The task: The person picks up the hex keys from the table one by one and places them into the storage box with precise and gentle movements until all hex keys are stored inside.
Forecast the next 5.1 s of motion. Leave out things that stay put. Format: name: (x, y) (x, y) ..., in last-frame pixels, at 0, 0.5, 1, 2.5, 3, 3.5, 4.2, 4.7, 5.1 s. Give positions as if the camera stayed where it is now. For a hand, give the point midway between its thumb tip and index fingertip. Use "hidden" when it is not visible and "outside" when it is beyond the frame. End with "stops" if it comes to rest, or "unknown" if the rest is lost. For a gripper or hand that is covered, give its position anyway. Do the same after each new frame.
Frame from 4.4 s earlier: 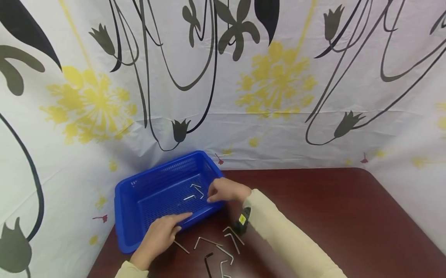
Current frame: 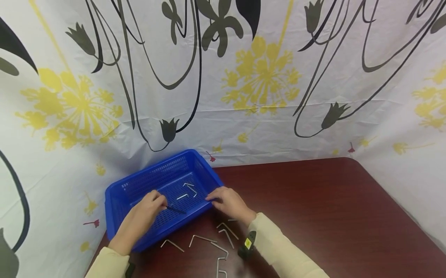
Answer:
black hex key: (174, 209) (170, 205) (174, 194) (180, 198) stops
left hand: (169, 208) (165, 204) (169, 192) (176, 198) (177, 199) (176, 199) (173, 194) (171, 193) (181, 208)

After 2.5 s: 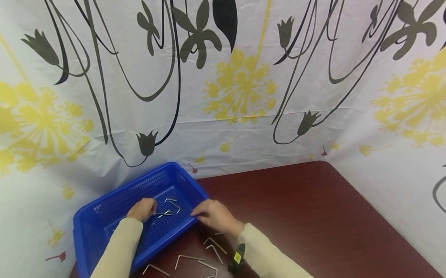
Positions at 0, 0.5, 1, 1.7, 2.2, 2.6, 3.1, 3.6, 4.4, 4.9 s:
left hand: (157, 214) (158, 216) (157, 216) (154, 211) (152, 210) (163, 226) (167, 239) stops

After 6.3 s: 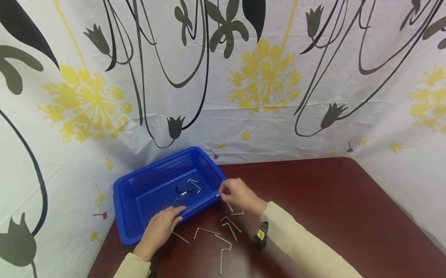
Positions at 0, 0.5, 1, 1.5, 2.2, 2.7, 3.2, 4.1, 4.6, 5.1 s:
silver hex key: (228, 204) (219, 191) (209, 182) (204, 179) (198, 179) (197, 185) stops
right hand: (225, 195) (217, 182) (208, 175) (204, 172) (203, 173) (203, 174) (204, 176) stops

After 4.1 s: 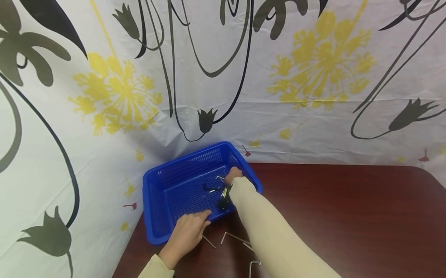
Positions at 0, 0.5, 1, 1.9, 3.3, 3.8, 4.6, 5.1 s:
silver hex key: (250, 269) (250, 269) (250, 269) (250, 269) (251, 262) (248, 260) (227, 228) (213, 212)
left hand: (215, 218) (216, 218) (216, 218) (220, 222) (259, 271) (257, 266) (236, 233) (222, 217)
right hand: (232, 179) (233, 179) (236, 179) (241, 185) (250, 203) stops

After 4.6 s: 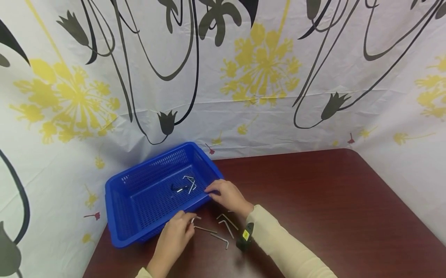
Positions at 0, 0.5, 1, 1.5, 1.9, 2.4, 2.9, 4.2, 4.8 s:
silver hex key: (192, 221) (179, 208) (171, 197) (165, 186) (163, 181) (165, 178) (169, 181) (178, 188) (178, 190)
left hand: (197, 221) (184, 208) (176, 197) (170, 187) (168, 182) (170, 180) (174, 183) (182, 190) (182, 191)

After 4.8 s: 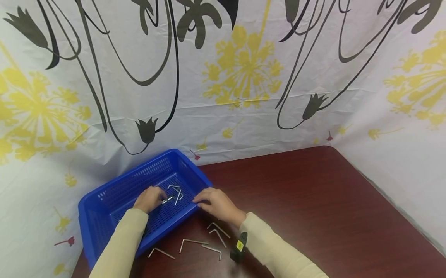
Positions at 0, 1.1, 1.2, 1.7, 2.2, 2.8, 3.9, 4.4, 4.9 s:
small silver hex key: (224, 221) (224, 221) (224, 221) (224, 221) (224, 221) (224, 221) (222, 219) (221, 219) (222, 211)
left hand: (167, 202) (160, 196) (159, 196) (169, 199) (174, 209) (175, 222) (169, 225) stops
right hand: (199, 203) (199, 204) (199, 204) (202, 204) (213, 212) (228, 218) (228, 218) (228, 218) (229, 211)

